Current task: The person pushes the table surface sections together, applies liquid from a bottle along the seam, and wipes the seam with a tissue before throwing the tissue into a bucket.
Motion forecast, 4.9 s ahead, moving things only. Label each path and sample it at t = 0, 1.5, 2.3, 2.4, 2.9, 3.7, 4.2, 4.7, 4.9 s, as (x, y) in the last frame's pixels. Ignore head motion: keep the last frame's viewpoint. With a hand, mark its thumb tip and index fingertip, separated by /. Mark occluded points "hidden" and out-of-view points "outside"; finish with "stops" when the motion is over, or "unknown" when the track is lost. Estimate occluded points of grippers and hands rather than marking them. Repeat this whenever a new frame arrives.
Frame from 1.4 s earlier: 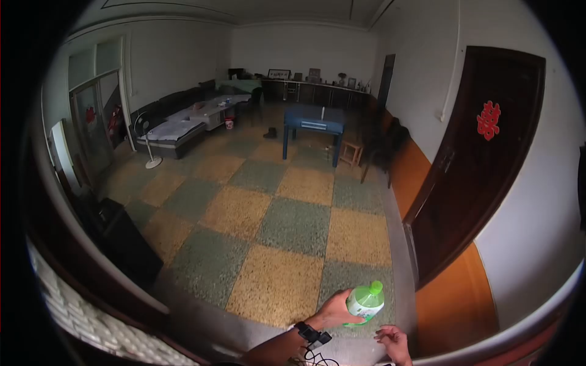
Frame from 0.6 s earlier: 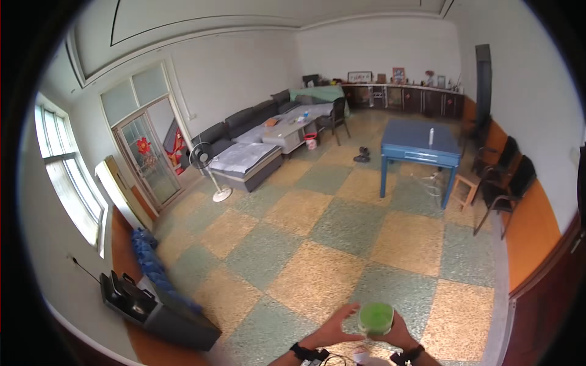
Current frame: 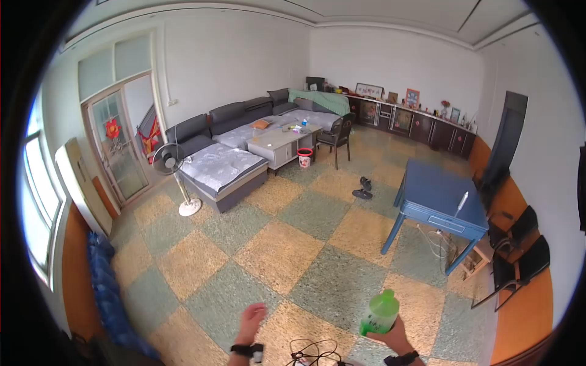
green plastic bottle: (381, 313) (318, 128) (305, 126) (303, 128) (299, 133) (299, 133) (299, 133) (299, 133) (294, 129)
left hand: (264, 311)/(263, 306) (295, 130)/(296, 131) (268, 142)/(269, 143) (267, 141)/(268, 143) (259, 152)/(260, 154) stops
right hand: (368, 335)/(382, 308) (313, 128)/(317, 125) (302, 126)/(304, 125) (300, 128)/(302, 127) (296, 133)/(299, 132) (292, 139)/(293, 142) (292, 139)/(295, 142) (295, 132)/(299, 131) (291, 129)/(294, 127)

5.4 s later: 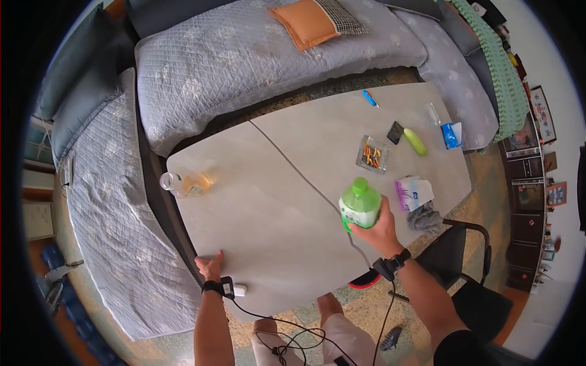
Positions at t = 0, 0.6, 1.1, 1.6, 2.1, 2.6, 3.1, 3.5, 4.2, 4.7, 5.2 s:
green plastic bottle: (359, 205) (366, 229) (384, 272) (385, 282) (388, 285) (388, 283) (386, 277) (384, 274) (378, 264) (375, 255) (371, 243)
right hand: (352, 223)/(370, 196) (361, 246)/(376, 218) (381, 285)/(392, 263) (384, 294)/(394, 278) (387, 297)/(397, 280) (387, 294)/(397, 277) (384, 288)/(395, 272) (382, 284)/(392, 267) (374, 275)/(385, 258) (371, 267)/(382, 249) (367, 253)/(377, 236)

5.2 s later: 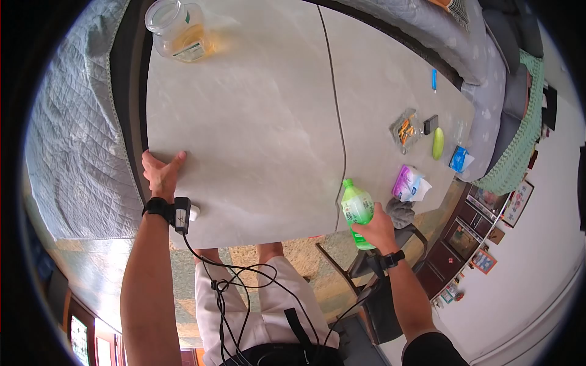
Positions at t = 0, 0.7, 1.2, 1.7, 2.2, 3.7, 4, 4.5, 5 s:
green plastic bottle: (359, 213) (362, 200) (363, 195) (364, 192) (366, 188) (366, 146) (366, 138) (365, 119) (361, 94)
right hand: (356, 226)/(372, 212) (360, 213)/(376, 198) (362, 209)/(378, 193) unknown

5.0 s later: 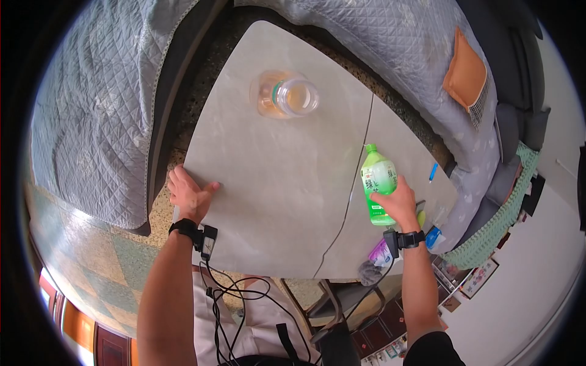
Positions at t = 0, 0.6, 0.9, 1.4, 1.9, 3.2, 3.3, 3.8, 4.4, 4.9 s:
green plastic bottle: (379, 185) (385, 163) (388, 150) (388, 139) (377, 175) (371, 272) stops
broken grey stone tabletop section: (277, 164) (277, 164) (277, 164) (277, 164) (277, 164) (277, 164) (277, 164) (277, 164) (277, 164) (261, 163)
left hand: (213, 186)/(185, 169) (214, 187)/(186, 168) (214, 188)/(186, 169) (215, 189)/(186, 169) (214, 188)/(184, 168) (198, 164)/(197, 158) (198, 160)/(195, 150) (202, 145)/(203, 148) (208, 96)/(201, 99) (217, 66)/(221, 79)
right hand: (375, 195)/(391, 184) (379, 172)/(396, 163) (383, 159)/(398, 149) (381, 147)/(399, 139) (368, 185)/(390, 177) (277, 299)/(275, 300) (250, 295)/(245, 295) (204, 263)/(193, 262) (197, 253)/(187, 237) (189, 250)/(184, 229)

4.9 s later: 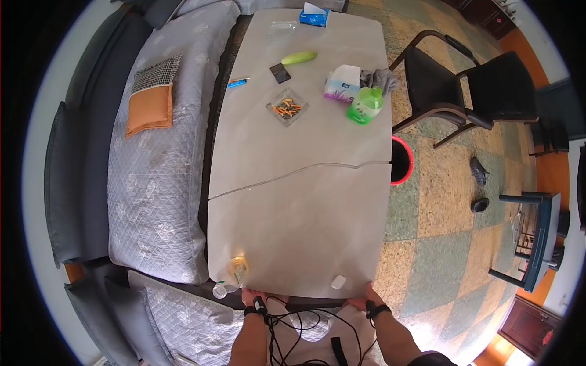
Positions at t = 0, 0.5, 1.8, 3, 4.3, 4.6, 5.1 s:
green plastic bottle: (365, 105) (365, 105) (365, 105) (365, 105) (367, 104) (411, 127) (419, 155)
left hand: (242, 284)/(249, 279) (240, 283)/(248, 278) (247, 282)/(251, 276) (283, 293)/(278, 293) (349, 272)/(329, 296) stops
right hand: (369, 281)/(356, 282) (370, 281)/(356, 284) (370, 281)/(357, 283) (404, 240)/(406, 239) (367, 116)/(369, 98) (415, 142)/(406, 118) (427, 167)/(415, 145)

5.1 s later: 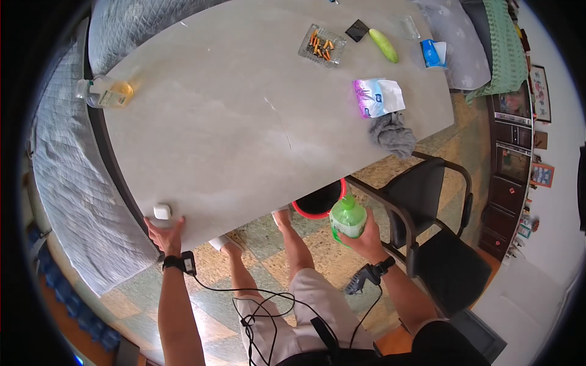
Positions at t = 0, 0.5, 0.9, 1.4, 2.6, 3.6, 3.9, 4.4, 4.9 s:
green plastic bottle: (347, 218) (361, 189) (370, 158) (370, 157) (370, 157) (340, 220) (339, 220) (337, 217) (339, 214)
left hand: (182, 220)/(145, 220) (179, 225)/(158, 233) (176, 225)/(162, 228) stops
right hand: (340, 235)/(356, 208) (349, 197)/(372, 183) (354, 164)/(376, 159) (297, 189)/(290, 190) (350, 170)/(381, 172) (334, 227)/(349, 199) (332, 226)/(347, 197) (331, 223)/(344, 194) (331, 217)/(343, 193)

